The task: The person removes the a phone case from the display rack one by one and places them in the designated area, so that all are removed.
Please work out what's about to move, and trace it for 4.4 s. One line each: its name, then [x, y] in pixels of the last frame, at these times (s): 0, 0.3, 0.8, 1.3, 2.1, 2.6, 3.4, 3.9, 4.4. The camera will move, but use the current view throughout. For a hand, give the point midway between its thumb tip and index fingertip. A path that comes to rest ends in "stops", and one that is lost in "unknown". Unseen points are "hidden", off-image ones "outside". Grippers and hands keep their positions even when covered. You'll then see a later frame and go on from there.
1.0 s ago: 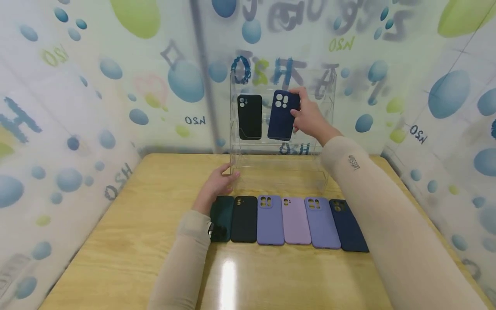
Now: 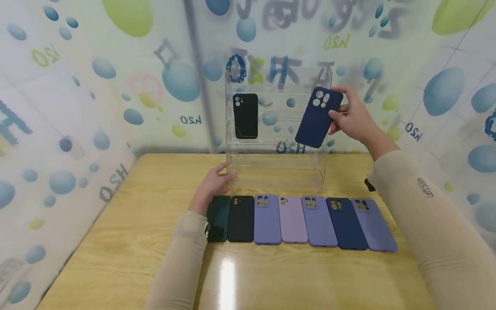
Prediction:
navy blue phone case: [318, 118] [318, 142] [360, 173] [392, 202] [405, 224] [400, 225] [387, 224] [386, 225] [381, 224]
black phone case: [241, 219] [241, 219] [241, 219] [241, 219] [241, 219] [238, 217] [228, 216] stops
lavender phone case: [267, 219] [267, 219] [267, 219] [267, 219] [267, 219] [263, 218] [253, 217] stops
pink phone case: [293, 220] [293, 220] [293, 220] [293, 220] [293, 220] [289, 218] [279, 216] stops
lavender phone case: [319, 221] [319, 221] [319, 221] [319, 221] [319, 221] [314, 220] [304, 218] [305, 218] [301, 218]
navy blue phone case: [346, 223] [346, 223] [346, 223] [346, 223] [346, 223] [342, 222] [331, 220] stops
lavender phone case: [374, 225] [374, 225] [374, 225] [374, 225] [374, 225] [370, 224] [358, 221] [358, 222] [354, 221]
right hand: [326, 99] [327, 121] [366, 149] [391, 176] [397, 201] [391, 206] [381, 207] [381, 208] [377, 205]

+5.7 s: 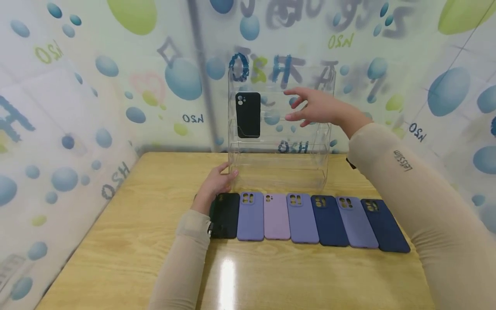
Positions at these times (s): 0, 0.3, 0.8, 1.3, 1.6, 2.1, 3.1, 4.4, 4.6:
black phone case: [248, 115] [248, 115] [248, 115] [248, 118] [248, 117] [250, 112] [284, 96] [336, 184] [362, 187]
right hand: [280, 104] [264, 96] [249, 101] [246, 102] [248, 101] [251, 98] [292, 75] [347, 169] [373, 169]

